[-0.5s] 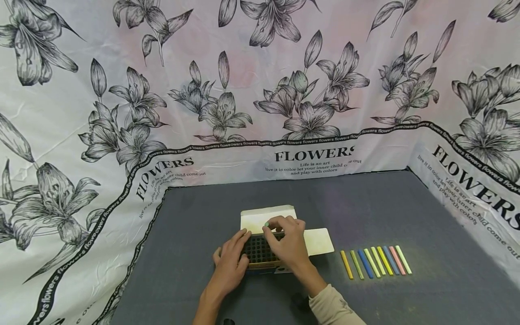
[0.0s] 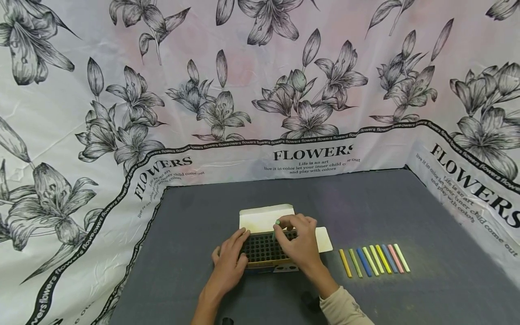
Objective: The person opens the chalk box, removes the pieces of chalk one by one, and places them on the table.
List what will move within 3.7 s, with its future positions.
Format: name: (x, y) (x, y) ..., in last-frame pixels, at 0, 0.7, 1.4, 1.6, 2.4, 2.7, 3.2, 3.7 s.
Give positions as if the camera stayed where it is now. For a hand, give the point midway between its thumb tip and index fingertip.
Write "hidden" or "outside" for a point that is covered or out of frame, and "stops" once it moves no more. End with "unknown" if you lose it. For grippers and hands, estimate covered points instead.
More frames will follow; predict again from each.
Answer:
green chalk stick: (277, 227) (304, 233) (326, 233) (333, 234) (388, 237) (394, 237) (406, 250) (408, 258)
right hand: (279, 225) (306, 225) (330, 223) (338, 224) (390, 228) (396, 226) (404, 235) (405, 241)

